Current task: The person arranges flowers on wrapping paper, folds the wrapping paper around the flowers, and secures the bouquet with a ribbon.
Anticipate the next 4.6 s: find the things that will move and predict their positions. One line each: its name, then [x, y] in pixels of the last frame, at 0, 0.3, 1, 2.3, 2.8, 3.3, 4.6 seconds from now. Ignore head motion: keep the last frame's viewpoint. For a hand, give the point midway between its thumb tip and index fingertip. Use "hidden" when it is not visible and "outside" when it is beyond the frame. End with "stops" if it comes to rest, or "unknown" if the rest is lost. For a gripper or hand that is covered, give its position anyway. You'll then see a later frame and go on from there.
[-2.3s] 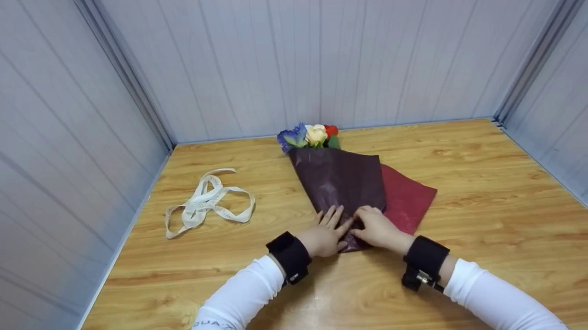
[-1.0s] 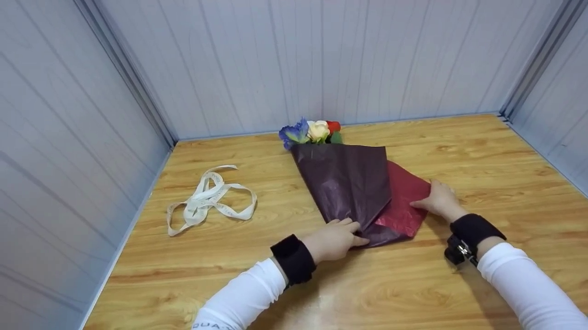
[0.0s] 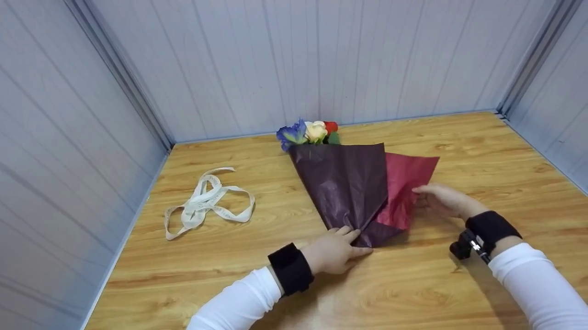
flower bouquet in maroon wrapping paper: [342, 181] [337, 180] [331, 178] [322, 180] [322, 181] [322, 181] [325, 188]
right hand: [409, 193] [387, 177] [337, 186] [329, 201] [334, 213] [339, 224] [341, 210]

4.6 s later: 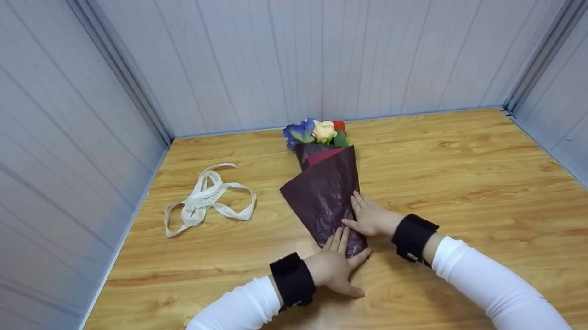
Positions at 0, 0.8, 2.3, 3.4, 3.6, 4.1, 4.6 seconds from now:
right hand: [344, 208] [343, 196] [339, 167] [344, 157] [340, 158] [319, 223] [311, 204]

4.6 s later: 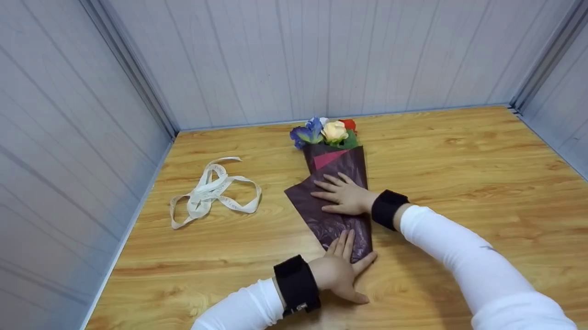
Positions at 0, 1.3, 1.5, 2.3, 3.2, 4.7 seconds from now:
flower bouquet in maroon wrapping paper: [334, 185] [339, 189] [340, 189] [339, 190] [362, 175] [382, 157]
left hand: [371, 276] [373, 282] [369, 281] [351, 286] [364, 258] unknown
right hand: [315, 199] [328, 217] [336, 227] [345, 252] [361, 232] [376, 201]

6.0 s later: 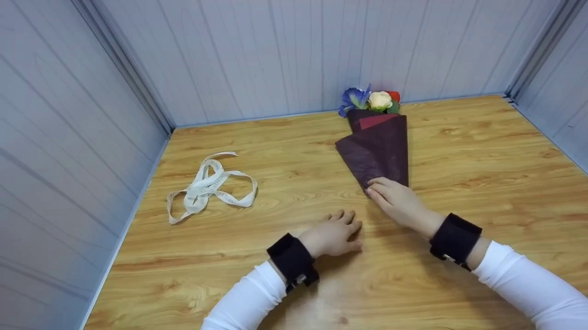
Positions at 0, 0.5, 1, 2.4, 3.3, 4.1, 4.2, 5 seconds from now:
white ribbon: [209, 186] [209, 186] [207, 187] [237, 213] [304, 219] [324, 214] [325, 211] [326, 209]
left hand: [359, 230] [302, 211] [252, 195] [318, 224] [283, 213] [250, 221] [246, 218] [217, 214]
right hand: [364, 189] [352, 201] [350, 206] [323, 220] [352, 228] [393, 200] [400, 197] [428, 199]

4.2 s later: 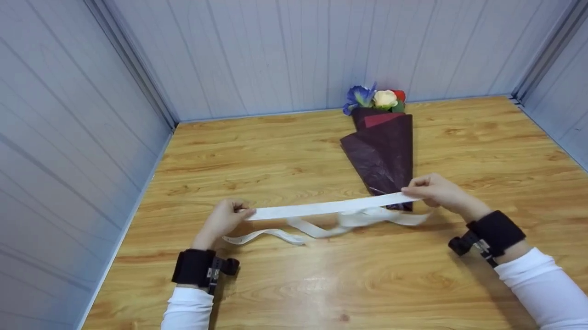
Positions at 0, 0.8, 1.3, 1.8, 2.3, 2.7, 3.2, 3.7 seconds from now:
left hand: [249, 214] [220, 209] [219, 214] [221, 218] [223, 210] [256, 185] [332, 151] [367, 141]
right hand: [404, 196] [432, 199] [439, 199] [440, 201] [438, 199] [433, 180] [426, 153] unknown

